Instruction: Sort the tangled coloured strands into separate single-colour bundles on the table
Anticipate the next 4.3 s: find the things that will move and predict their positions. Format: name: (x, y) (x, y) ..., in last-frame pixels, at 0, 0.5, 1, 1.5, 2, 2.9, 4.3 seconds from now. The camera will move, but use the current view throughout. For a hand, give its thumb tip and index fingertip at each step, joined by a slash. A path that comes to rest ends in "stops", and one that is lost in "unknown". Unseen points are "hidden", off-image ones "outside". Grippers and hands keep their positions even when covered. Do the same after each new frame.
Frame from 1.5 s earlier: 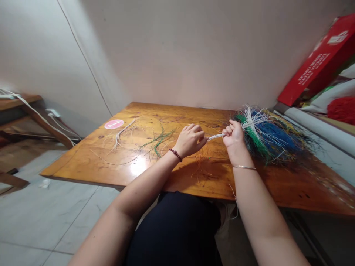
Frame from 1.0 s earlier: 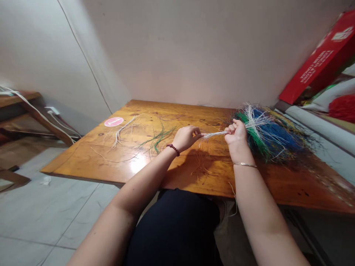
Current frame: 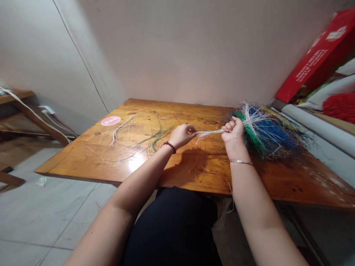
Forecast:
white strand bundle: (227, 129) (227, 129) (227, 126) (227, 125) (224, 125) (228, 126) (216, 125)
left hand: (197, 133)/(196, 134) (198, 134)/(196, 136) (201, 137)/(197, 139) (200, 137)/(198, 139) (203, 138)/(199, 139) (202, 133)/(199, 133) (198, 125)/(197, 127)
right hand: (231, 117)/(237, 127) (231, 117)/(236, 125) (226, 117)/(231, 125) (225, 114)/(230, 124) (220, 115)/(225, 126) (229, 115)/(234, 125) (209, 115)/(217, 125)

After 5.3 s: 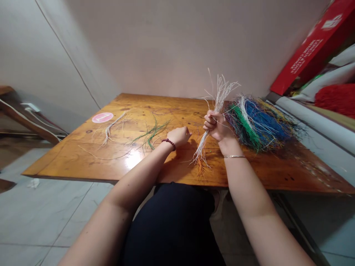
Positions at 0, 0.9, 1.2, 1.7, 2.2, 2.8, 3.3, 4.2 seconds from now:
white strand bundle: (213, 118) (231, 114) (236, 113) (224, 115) (217, 115) (215, 117) (215, 117) (217, 118)
left hand: (192, 134)/(188, 134) (198, 143)/(192, 142) (198, 144)/(192, 143) (205, 124)/(207, 134) (205, 120)/(211, 132) (208, 127)/(207, 134) (208, 126)/(205, 134) (207, 127)/(205, 136)
right hand: (208, 113)/(214, 119) (235, 102)/(233, 112) (248, 98)/(242, 109) (225, 99)/(223, 109) (207, 108)/(212, 113) (206, 108)/(209, 113) (215, 101)/(216, 113) (216, 103)/(222, 116)

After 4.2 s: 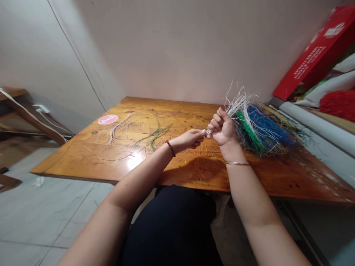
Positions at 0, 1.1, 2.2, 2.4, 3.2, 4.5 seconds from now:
white strand bundle: (220, 122) (223, 124) (224, 125) (223, 123) (207, 111) (216, 115)
left hand: (209, 130)/(207, 139) (209, 131)/(206, 139) (208, 130)/(206, 139) (207, 129)/(206, 138) (198, 122)/(199, 129) (200, 125)/(200, 132)
right hand: (218, 107)/(224, 120) (237, 103)/(237, 119) (236, 102)/(239, 119) (234, 105)/(237, 117) (202, 121)/(202, 119) (217, 110)/(218, 113)

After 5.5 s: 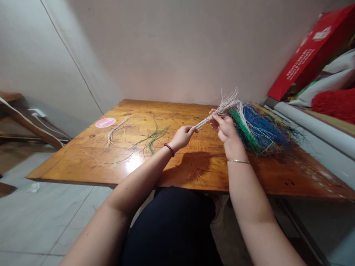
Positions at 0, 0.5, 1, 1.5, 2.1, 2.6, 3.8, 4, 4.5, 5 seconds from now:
white strand bundle: (212, 116) (211, 116) (212, 118) (211, 119) (200, 112) (201, 110) (208, 113) (209, 114) (202, 110) (201, 109)
left hand: (196, 127)/(197, 134) (195, 128)/(197, 134) (194, 128)/(196, 134) (196, 127)/(197, 134) (189, 124)/(192, 130) (190, 123)/(192, 129) (194, 126)/(195, 133) (194, 126)/(195, 133) (193, 123)/(193, 130) (193, 121)/(192, 128)
right hand: (212, 115)/(212, 111) (210, 113)/(210, 113) (211, 113)/(212, 115) (215, 113)/(215, 113) (222, 107)/(218, 112) (200, 120)/(201, 120) (213, 111)/(215, 115) (219, 110)/(221, 113) (207, 117)/(208, 115) (194, 127)/(193, 125)

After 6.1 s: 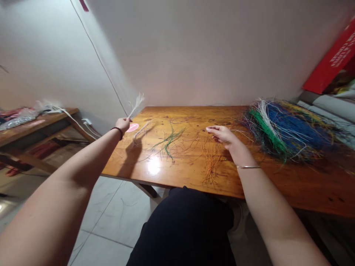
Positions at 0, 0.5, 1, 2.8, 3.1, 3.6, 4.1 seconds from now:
white strand bundle: (133, 110) (138, 120) (143, 129) stops
white strand bundle: (266, 117) (266, 117) (266, 117) (266, 116) (268, 116) (279, 113) (293, 108)
right hand: (205, 130)/(206, 130) (206, 129)/(206, 130) (207, 130)/(206, 130) (262, 116)/(273, 114) (260, 116)/(274, 114) unknown

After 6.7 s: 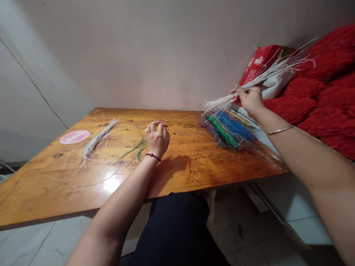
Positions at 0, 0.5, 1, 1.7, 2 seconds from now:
white strand bundle: (252, 84) (199, 112) (186, 119) (209, 111) (210, 119)
left hand: (165, 130)/(167, 127) (166, 126)/(167, 120) (172, 130)/(175, 125) (140, 118)/(140, 119) (147, 119)/(147, 119)
right hand: (234, 85)/(230, 92) (187, 116)/(185, 122) (172, 133)/(177, 138) (217, 104)/(210, 109) (217, 116)/(215, 119)

